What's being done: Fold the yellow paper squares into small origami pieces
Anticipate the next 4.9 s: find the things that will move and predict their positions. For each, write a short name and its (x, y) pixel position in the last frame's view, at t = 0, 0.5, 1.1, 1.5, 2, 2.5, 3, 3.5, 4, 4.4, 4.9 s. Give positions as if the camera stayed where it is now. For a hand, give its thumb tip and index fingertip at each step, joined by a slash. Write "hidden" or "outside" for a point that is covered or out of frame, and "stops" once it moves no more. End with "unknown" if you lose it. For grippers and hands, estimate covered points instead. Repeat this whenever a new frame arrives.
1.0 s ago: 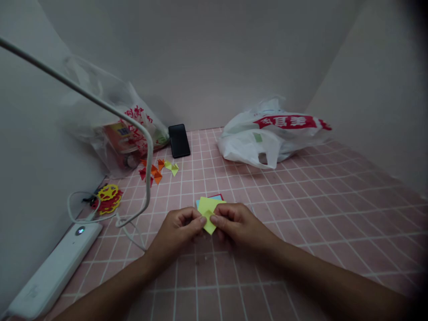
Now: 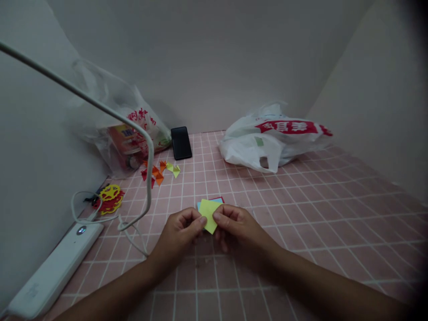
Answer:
folded yellow origami paper: (211, 221) (211, 227) (211, 233) (212, 232) (212, 228) (210, 225) (208, 221) (208, 218) (209, 216) (207, 215) (205, 217)
left hand: (207, 217)/(200, 230) (213, 222)/(203, 234) (213, 223)/(205, 240) (213, 223)/(205, 238) (211, 220)/(205, 234) (207, 217)/(203, 234) (206, 215)/(204, 223) (207, 216)/(201, 226) (202, 211)/(207, 221) (208, 219)/(204, 222) (209, 218)/(203, 219)
right hand: (212, 212)/(217, 227) (211, 216)/(219, 234) (208, 220)/(218, 231) (208, 219)/(217, 233) (210, 217)/(218, 232) (209, 217)/(217, 230) (207, 221)/(214, 226) (209, 218)/(217, 226) (213, 212)/(217, 221) (210, 217)/(215, 221) (211, 220)/(215, 215)

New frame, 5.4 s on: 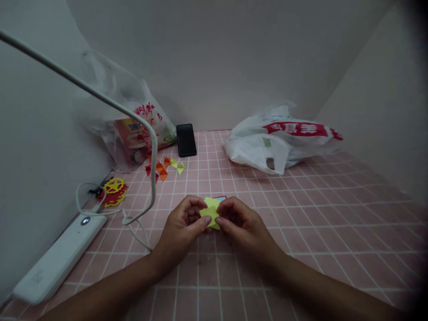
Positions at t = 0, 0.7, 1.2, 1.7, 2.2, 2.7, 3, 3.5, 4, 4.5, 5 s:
left hand: (213, 217)/(205, 209) (213, 217)/(206, 212) (212, 217)/(211, 214) (210, 211)/(209, 213) (210, 211)/(209, 213) (210, 210)/(210, 213) (216, 217)/(213, 214) (216, 222)/(214, 212) (211, 219)/(211, 213) (212, 223)/(215, 217) (213, 223)/(216, 219)
right hand: (217, 219)/(219, 216) (217, 219)/(218, 215) (217, 219)/(217, 220) (214, 224)/(212, 215) (213, 225)/(213, 217) (214, 221)/(214, 216) (215, 216)/(218, 217) (216, 211)/(219, 213) (212, 226)/(214, 214) (219, 222)/(209, 219) (219, 220)/(211, 222)

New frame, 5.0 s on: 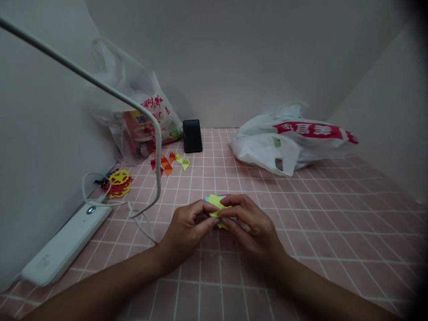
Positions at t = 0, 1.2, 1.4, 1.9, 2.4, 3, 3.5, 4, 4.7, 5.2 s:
folded yellow origami paper: (215, 214) (223, 216) (222, 216) (222, 215) (221, 212) (221, 217) (220, 214) (219, 215) (221, 217) (225, 214)
left hand: (219, 220)/(222, 216) (218, 219)/(219, 221) (218, 218)/(219, 221) (216, 216)/(216, 213) (216, 217)/(216, 212) (220, 219)/(223, 217) (218, 212)/(218, 215) (218, 213)/(218, 216) (220, 217)/(221, 220) (210, 206)/(213, 205)
right hand: (226, 217)/(218, 219) (226, 215)/(227, 218) (227, 215)/(229, 220) (231, 212)/(232, 218) (231, 213)/(231, 218) (229, 213)/(230, 219) (224, 215)/(226, 215) (226, 214)/(228, 220) (225, 216)/(229, 223) (229, 206)/(234, 214)

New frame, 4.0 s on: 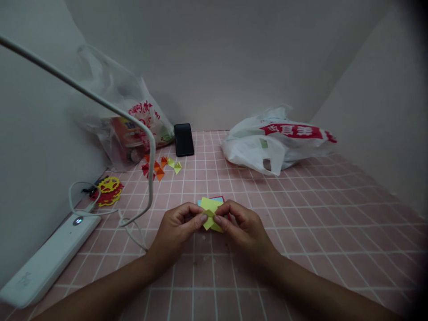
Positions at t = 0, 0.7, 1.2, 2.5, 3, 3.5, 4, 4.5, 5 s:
left hand: (208, 217)/(209, 219) (210, 220)/(211, 223) (200, 210)/(203, 208) (204, 214)/(204, 211) (210, 217)/(209, 211) (207, 215)/(207, 216) (208, 216)/(208, 216) stops
right hand: (216, 217)/(218, 222) (215, 219)/(219, 226) (218, 208)/(224, 217) (214, 221)/(213, 212) (214, 215)/(216, 213) (212, 218)/(215, 218) (213, 217)/(216, 219) (215, 220)/(217, 222) (217, 219)/(220, 225)

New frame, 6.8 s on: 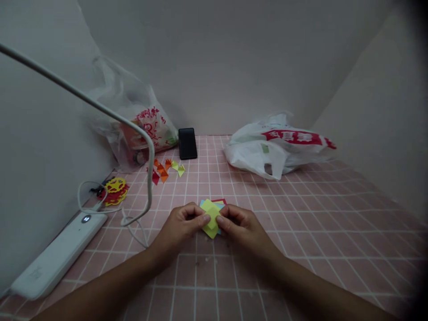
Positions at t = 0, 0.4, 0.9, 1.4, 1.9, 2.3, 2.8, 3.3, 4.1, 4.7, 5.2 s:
left hand: (212, 217)/(208, 225) (213, 214)/(211, 226) (214, 217)/(209, 226) (213, 215)/(210, 216) (209, 212)/(206, 211) (209, 215)/(205, 202) (210, 217)/(204, 204) (208, 214)/(206, 212) (209, 219)/(207, 216) (213, 217)/(207, 217) (212, 216)/(211, 206)
right hand: (216, 217)/(221, 226) (217, 214)/(223, 227) (216, 217)/(222, 226) (221, 209)/(224, 219) (218, 212)/(218, 219) (218, 212)/(216, 219) (214, 217)/(219, 217) (216, 216)/(219, 218) (215, 221)/(215, 223) (215, 217)/(217, 219) (216, 217)/(217, 219)

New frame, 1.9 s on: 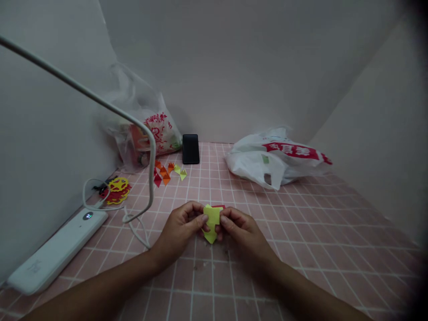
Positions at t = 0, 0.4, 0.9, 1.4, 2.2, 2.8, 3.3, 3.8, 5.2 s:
folded yellow origami paper: (213, 217) (213, 216) (217, 220) (216, 218) (215, 222) (210, 222) (213, 221) (214, 225) (213, 230)
left hand: (211, 217)/(208, 215) (211, 219)/(207, 207) (212, 222)/(206, 209) (210, 219)/(207, 216) (210, 223)/(209, 220) (214, 221)/(208, 221) (213, 220)/(213, 211) (215, 222)/(209, 220) (213, 226)/(212, 227)
right hand: (220, 217)/(219, 224) (219, 217)/(217, 224) (216, 221)/(220, 222) (217, 220)/(220, 223) (215, 226)/(216, 227) (217, 222)/(218, 224) (218, 221)/(218, 224) (217, 223)/(220, 223) (222, 226)/(222, 234)

